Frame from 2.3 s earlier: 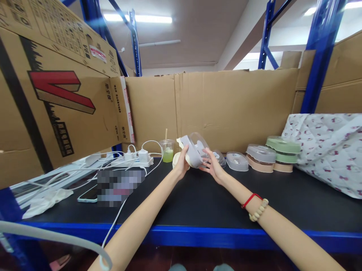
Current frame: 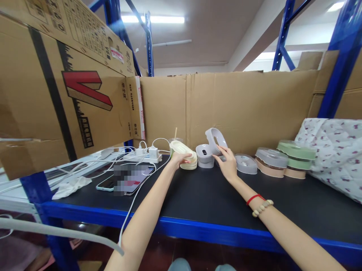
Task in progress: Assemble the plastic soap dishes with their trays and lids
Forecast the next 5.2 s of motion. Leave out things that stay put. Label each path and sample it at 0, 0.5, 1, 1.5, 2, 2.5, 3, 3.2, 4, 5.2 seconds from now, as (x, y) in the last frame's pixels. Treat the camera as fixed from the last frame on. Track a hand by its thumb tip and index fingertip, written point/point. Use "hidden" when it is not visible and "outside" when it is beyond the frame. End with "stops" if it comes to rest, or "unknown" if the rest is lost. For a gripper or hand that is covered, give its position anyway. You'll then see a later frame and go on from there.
gray soap dish base: (217, 141) (214, 143) (204, 149) stops
cream soap tray: (181, 148) (187, 149) (189, 154) (194, 155) (187, 154) (187, 154) (187, 154) (187, 154) hidden hidden
gray soap dish base: (271, 159) (271, 159) (271, 159) (271, 159) (268, 157) (267, 157) (253, 138) (215, 142) (195, 151) (213, 141)
clear plastic lid: (272, 154) (272, 154) (272, 154) (272, 154) (270, 153) (268, 153) (257, 133) (218, 138) (227, 151) (230, 156)
left hand: (194, 155)/(189, 151) (186, 157)/(183, 154) (183, 153)/(185, 155) (194, 154)/(195, 150) (207, 162)/(211, 153) (210, 164)/(214, 155) (210, 157)/(209, 149) (208, 147)/(203, 144) (188, 142)/(198, 145) (186, 140)/(198, 140)
right hand: (215, 152)/(213, 146) (213, 153)/(210, 146) (202, 158)/(197, 156) (229, 150)/(231, 141) (257, 158)/(269, 151) (256, 159)/(273, 152) (243, 141)/(261, 139) (218, 147)/(225, 145) (222, 156)/(228, 149) (214, 147)/(208, 148)

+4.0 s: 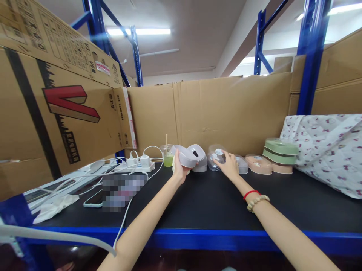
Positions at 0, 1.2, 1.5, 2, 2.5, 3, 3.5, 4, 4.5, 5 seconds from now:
gray soap dish base: (185, 157) (201, 146) (206, 145) (207, 145) (195, 151) stops
cream soap tray: hidden (189, 155) (190, 156) (176, 150) (179, 157) (184, 155) (193, 143) (180, 149) (178, 148) (180, 158)
left hand: (178, 148)/(189, 150) (176, 146)/(188, 145) (186, 152)/(190, 146) (179, 155)/(173, 146) (175, 159)/(166, 150) (181, 155)/(171, 146) (191, 153)/(185, 140) (177, 154)/(172, 144) (177, 153)/(172, 143) (179, 158)/(177, 156)
right hand: (213, 158)/(219, 151) (202, 151)/(198, 152) (202, 151)/(206, 148) (205, 154)/(208, 152) (199, 160)/(196, 157) (192, 165)/(185, 162) (198, 161)/(191, 155) (201, 160)/(196, 154) (204, 159)/(198, 154) (203, 161)/(200, 153)

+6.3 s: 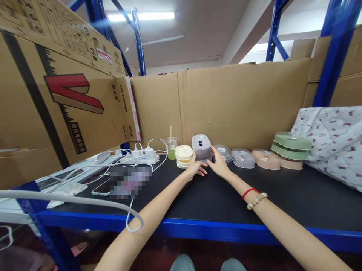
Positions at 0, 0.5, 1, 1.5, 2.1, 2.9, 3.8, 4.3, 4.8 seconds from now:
gray soap dish base: (243, 160) (243, 160) (239, 158) (239, 158) (203, 148) (189, 146) (197, 147) (202, 139) (215, 136)
clear plastic lid: (243, 154) (243, 154) (240, 153) (239, 153) (206, 141) (223, 145) (227, 151) stops
cream soap tray: hidden hidden hidden hidden hidden (185, 153) (191, 153) (189, 142) (183, 139)
left hand: (203, 166)/(192, 151) (205, 164)/(195, 152) (201, 162)/(202, 160) (205, 163)/(206, 163) (205, 147)/(211, 154) (195, 143)/(200, 158) (200, 145)/(202, 158) (207, 145)/(205, 151) (189, 144)/(185, 145)
right hand: (206, 161)/(207, 146) (212, 156)/(213, 146) (235, 155)/(240, 148) (231, 156)/(240, 148) (208, 151)/(211, 141) (216, 149)/(224, 141) (202, 158)/(202, 142) (202, 152)/(201, 145) (213, 146)/(213, 142)

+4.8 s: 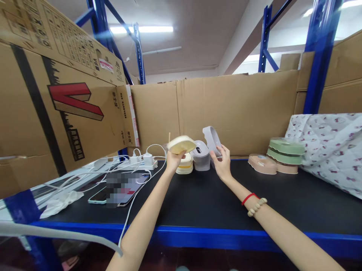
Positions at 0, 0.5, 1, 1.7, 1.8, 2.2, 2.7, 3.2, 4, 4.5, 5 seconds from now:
gray soap dish base: (212, 142) (214, 141) (212, 142) (204, 142) (199, 144) (198, 146) (200, 146) (199, 146) hidden hidden (198, 147)
cream soap tray: (182, 145) (176, 146) (182, 156) (182, 155) (183, 153) (181, 154) stops
pink soap dish base: (262, 166) (262, 166) (262, 166) (262, 166) (262, 166) (262, 166) (262, 166) (254, 164) (200, 146) (195, 148) (191, 148)
clear plastic lid: (262, 160) (262, 160) (262, 160) (262, 160) (262, 160) (262, 160) (262, 160) (254, 159) (204, 139) (205, 142) (218, 155)
left hand: (187, 150)/(184, 151) (179, 153)/(173, 148) (184, 156)/(175, 153) (188, 157)/(182, 150) (189, 157)/(185, 148) (193, 165)/(194, 153) (194, 160)/(196, 150) (200, 163)/(206, 158) (198, 146)/(204, 150) (195, 146)/(200, 151) (186, 144)/(196, 151)
right hand: (211, 151)/(211, 147) (213, 151)/(213, 147) (211, 151)/(212, 148) (199, 152)/(204, 145) (195, 153)/(199, 145) (195, 152)/(203, 142) (238, 154)/(246, 152) (242, 161)/(250, 157) (206, 152)/(209, 140) (208, 150)/(210, 140) (220, 154)/(220, 149)

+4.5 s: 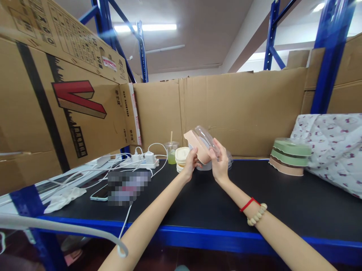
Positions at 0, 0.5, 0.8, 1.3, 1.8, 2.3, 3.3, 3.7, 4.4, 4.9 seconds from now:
pink soap dish base: (197, 148) (193, 147) (194, 148) (194, 148) (193, 149) (194, 147) (221, 138) (235, 136) (205, 140) (199, 144)
clear plastic lid: (207, 141) (221, 155) stops
cream soap tray: hidden hidden hidden hidden hidden hidden (166, 142) (169, 144) (181, 153) (182, 151)
left hand: (197, 145)/(202, 151) (188, 143)/(198, 151) (190, 143)/(200, 152) (190, 144)/(200, 151) (189, 142)/(200, 151) (196, 144)/(198, 148) (172, 139)/(177, 140) (179, 150)/(175, 146) (187, 153)/(180, 151) (193, 156)/(192, 148)
right hand: (210, 149)/(212, 139) (222, 154)/(222, 149) (217, 163)/(217, 153) (219, 169)/(226, 149) (219, 161)/(224, 152) (218, 149)/(222, 142) (212, 148)/(222, 142) (226, 144)/(235, 143) (202, 153)/(206, 146) (205, 155)/(202, 148)

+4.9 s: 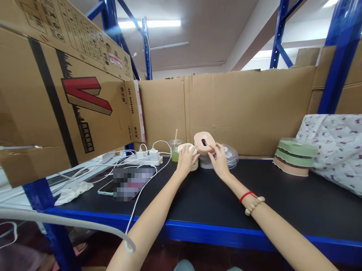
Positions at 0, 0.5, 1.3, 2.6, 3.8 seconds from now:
green soap dish base: (298, 149) (298, 149) (300, 148) (204, 150) hidden
clear plastic lid: (298, 143) (298, 143) (301, 142) (208, 142) (226, 153)
left hand: (198, 154)/(197, 146) (201, 156)/(200, 145) (198, 153)/(199, 145) (200, 142)/(203, 146) unknown
right hand: (209, 153)/(207, 146) (211, 153)/(215, 143) (294, 147)/(290, 151) (206, 156)/(205, 145) (221, 155)/(227, 148)

